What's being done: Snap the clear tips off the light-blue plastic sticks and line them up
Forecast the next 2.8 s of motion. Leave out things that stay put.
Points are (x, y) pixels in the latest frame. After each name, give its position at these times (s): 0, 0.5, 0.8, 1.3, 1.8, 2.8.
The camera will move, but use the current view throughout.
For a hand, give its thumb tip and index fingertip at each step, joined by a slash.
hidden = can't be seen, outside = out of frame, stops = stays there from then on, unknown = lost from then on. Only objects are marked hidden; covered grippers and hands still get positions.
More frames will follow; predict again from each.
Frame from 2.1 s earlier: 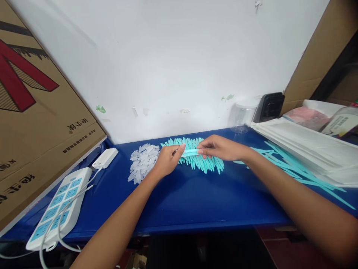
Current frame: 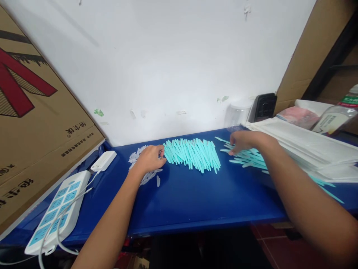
small bunch of light-blue plastic sticks: (230, 149) (227, 147) (226, 133) (196, 145) (191, 158) (209, 140)
left hand: (162, 159)/(161, 158) (169, 154)/(169, 153) (171, 153)/(170, 152) (179, 151)/(176, 155) (187, 154)/(179, 166) (169, 144)/(162, 155)
right hand: (232, 155)/(233, 147) (229, 152)/(232, 150) (223, 136)/(227, 139) (196, 147)/(202, 152) (187, 162)/(196, 167) (206, 140)/(209, 146)

